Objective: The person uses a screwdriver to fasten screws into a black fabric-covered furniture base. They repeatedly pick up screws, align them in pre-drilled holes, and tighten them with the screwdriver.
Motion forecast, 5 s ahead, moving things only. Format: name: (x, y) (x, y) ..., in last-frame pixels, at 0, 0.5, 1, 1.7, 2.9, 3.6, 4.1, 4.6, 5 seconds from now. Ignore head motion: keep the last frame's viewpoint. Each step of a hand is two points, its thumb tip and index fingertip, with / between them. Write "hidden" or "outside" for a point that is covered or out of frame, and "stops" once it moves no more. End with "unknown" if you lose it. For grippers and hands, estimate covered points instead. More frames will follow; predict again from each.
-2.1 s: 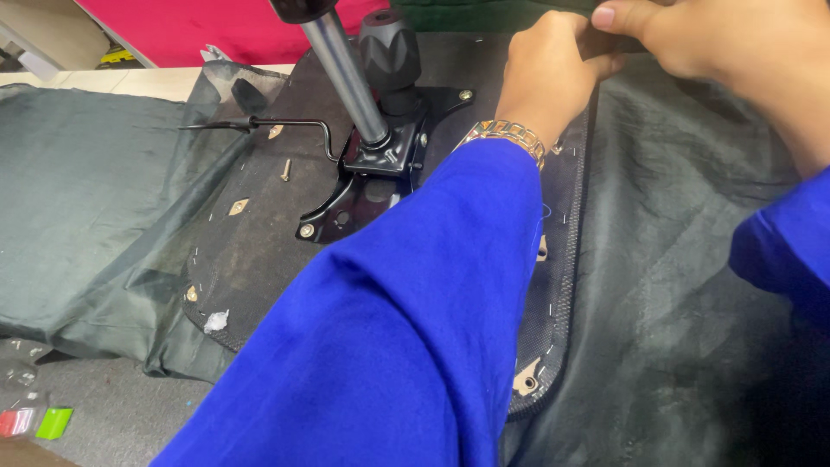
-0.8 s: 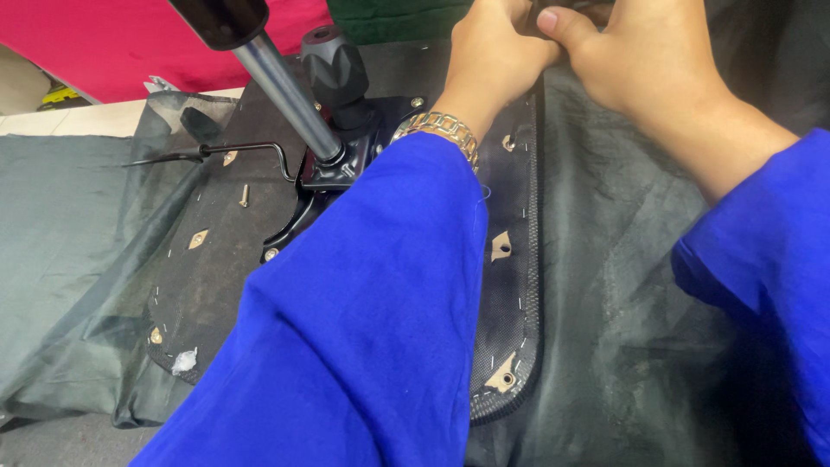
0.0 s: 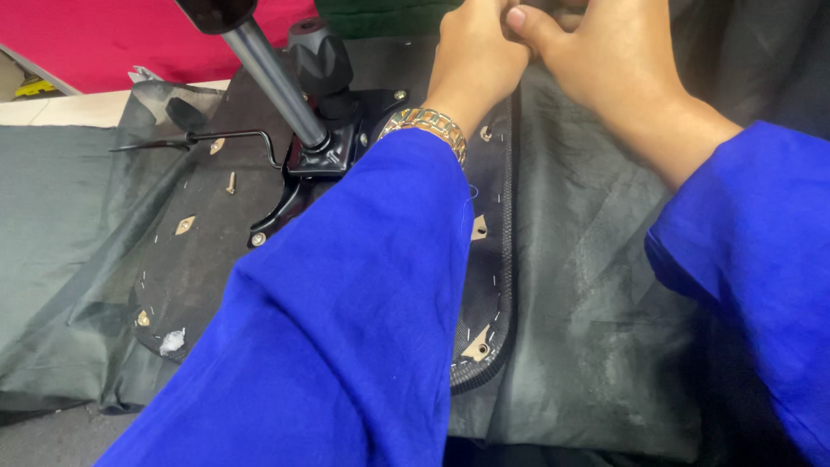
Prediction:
black screwdriver with silver cap: (510, 29) (511, 36) (501, 40) (507, 47) (506, 53) (510, 48) stops
left hand: (523, 34)/(512, 14) (522, 39)/(513, 10) (520, 32)/outside (528, 48)/(512, 15) (528, 39)/outside (529, 41)/(506, 16) (516, 48)/(508, 10) (520, 40)/(503, 17) (523, 29)/outside

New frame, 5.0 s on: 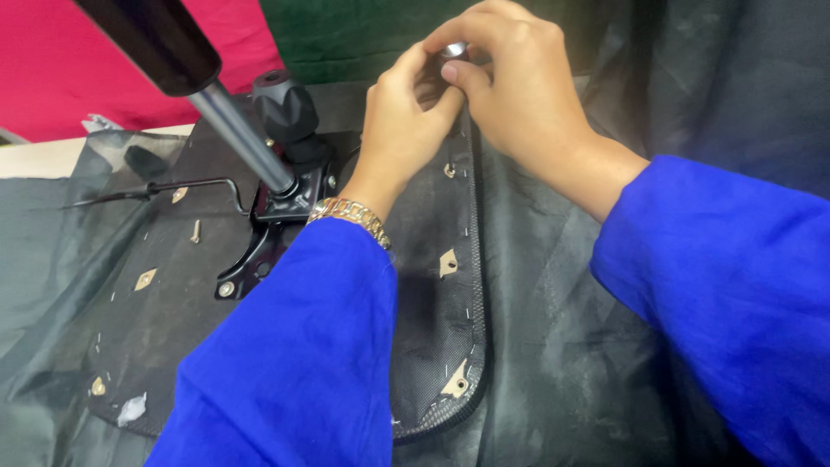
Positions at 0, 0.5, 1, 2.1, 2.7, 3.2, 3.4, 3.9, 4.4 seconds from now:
black screwdriver with silver cap: (453, 91) (449, 85) (436, 77) (456, 84) (455, 80) (451, 74) (455, 70) stops
left hand: (464, 79)/(448, 40) (461, 75)/(447, 47) (465, 56)/(448, 40) (478, 77)/(474, 39) (467, 71)/(465, 43) (457, 61)/(460, 25) (457, 69)/(452, 35) (461, 67)/(455, 34) (461, 73)/(454, 54)
right hand: (449, 66)/(436, 40) (443, 76)/(423, 35) (434, 84)/(420, 21) (469, 49)/(457, 9) (456, 36)/outside (446, 30)/(437, 1) (444, 43)/(444, 15) (442, 45)/(448, 22) (443, 49)/(442, 25)

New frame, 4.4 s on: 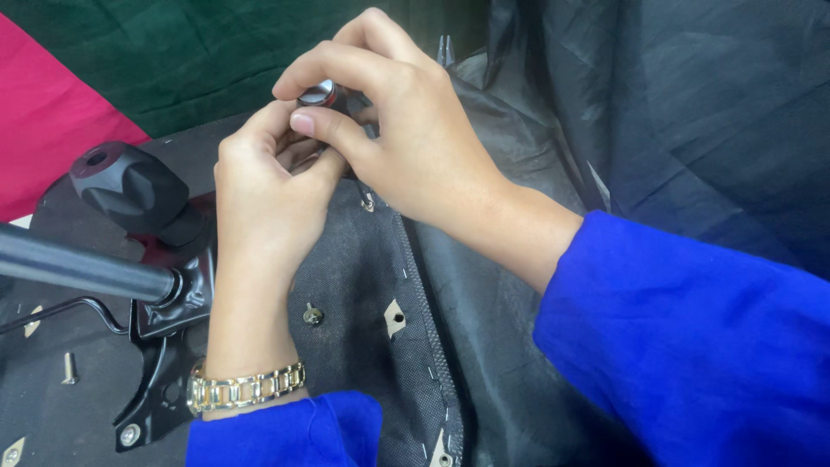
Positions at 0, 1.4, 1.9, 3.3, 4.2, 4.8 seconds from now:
left hand: (344, 133)/(331, 109) (340, 123)/(321, 79) (343, 129)/(322, 96) (348, 139)/(324, 110) (346, 150)/(327, 123) (346, 144)/(322, 108)
right hand: (307, 122)/(297, 95) (321, 108)/(285, 62) (320, 110)/(283, 77) (316, 139)/(292, 117) (310, 157)/(296, 105) (309, 148)/(289, 120)

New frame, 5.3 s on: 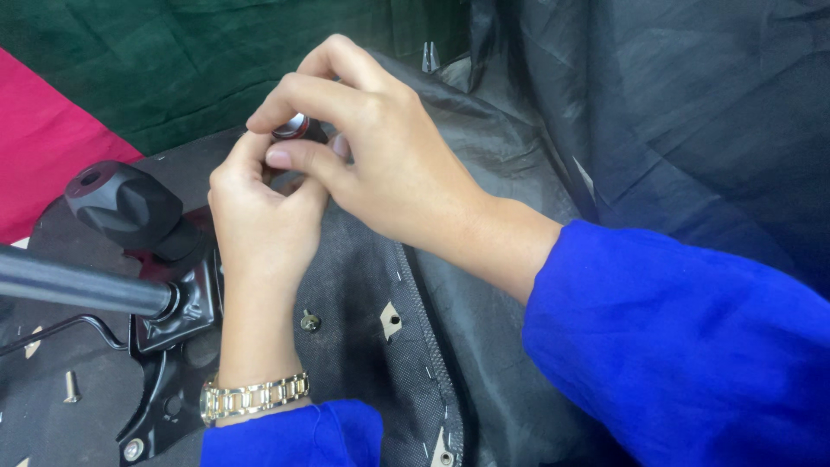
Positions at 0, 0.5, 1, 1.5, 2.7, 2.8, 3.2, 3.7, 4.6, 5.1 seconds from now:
right hand: (285, 159)/(273, 127) (279, 159)/(268, 117) (281, 165)/(270, 123) (284, 149)/(268, 111) (296, 143)/(276, 117) (290, 129)/(265, 109) (288, 145)/(266, 110) (275, 136)/(272, 104) (285, 131)/(250, 93) (296, 133)/(264, 112)

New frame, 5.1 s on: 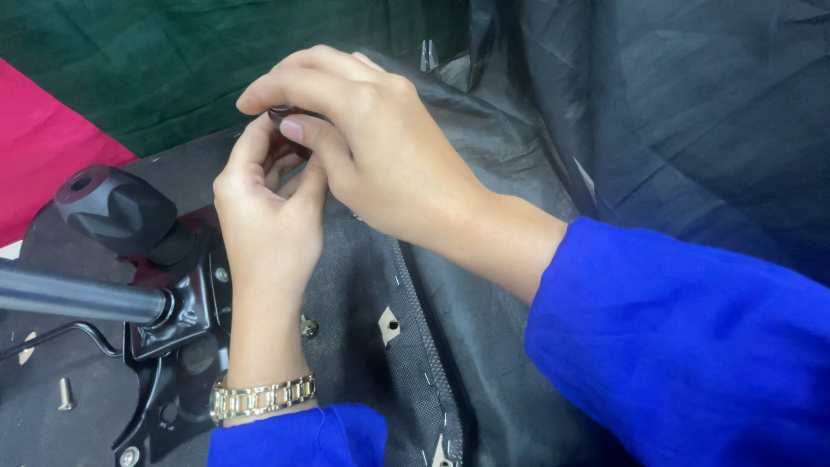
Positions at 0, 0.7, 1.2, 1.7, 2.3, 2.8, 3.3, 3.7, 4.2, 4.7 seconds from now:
black screwdriver with silver cap: (307, 148) (303, 135) (302, 138) (296, 137) (293, 123) (299, 120) (296, 117) (287, 113) (273, 136) (281, 117)
left hand: (328, 143)/(303, 105) (330, 135)/(301, 102) (329, 134)/(312, 115) (333, 125)/(308, 105) (320, 119)/(303, 82) (322, 132)/(305, 97) (321, 123)/(300, 91) (306, 117)/(287, 77) (310, 126)/(295, 111) (302, 119)/(283, 73)
right hand: (288, 124)/(254, 101) (270, 148)/(257, 95) (267, 146)/(259, 101) (266, 142)/(252, 103) (261, 124)/(254, 86) (261, 117)/(254, 82) (259, 119)/(255, 78) (281, 93)/(243, 55) (271, 123)/(230, 89) (281, 104)/(241, 64)

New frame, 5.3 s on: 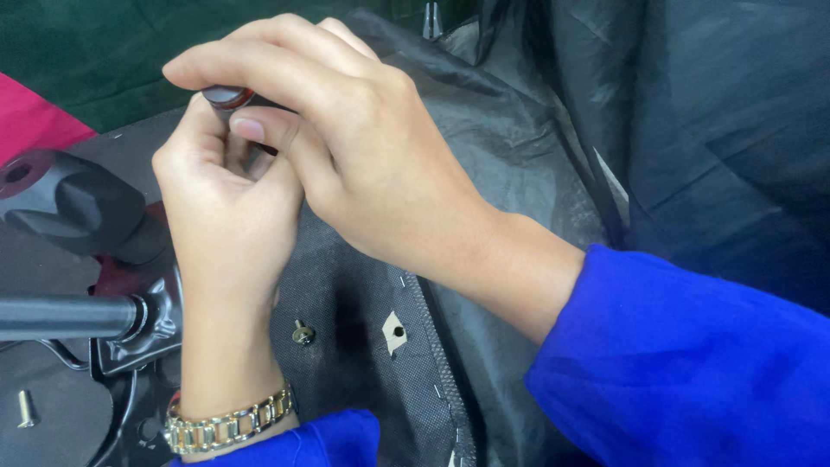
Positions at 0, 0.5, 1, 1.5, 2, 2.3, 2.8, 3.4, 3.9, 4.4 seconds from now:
black screwdriver with silver cap: (262, 140) (297, 147) (300, 162) (309, 168) (324, 171) (318, 191) (305, 235) (306, 225) (313, 183) (290, 149)
left hand: (303, 124)/(284, 89) (334, 132)/(322, 95) (320, 152)/(316, 122) (330, 167)/(317, 133) (354, 185)/(332, 154) (342, 176)/(325, 143) (341, 209)/(307, 180) (349, 217)/(319, 170) (263, 172)/(282, 136) (267, 153)/(268, 82)
right hand: (271, 118)/(210, 85) (248, 147)/(229, 88) (269, 131)/(213, 74) (270, 149)/(231, 95) (288, 153)/(260, 102) (257, 170)/(246, 121) (250, 241)/(230, 179) (243, 231)/(219, 184) (285, 127)/(256, 85) (240, 105)/(201, 50)

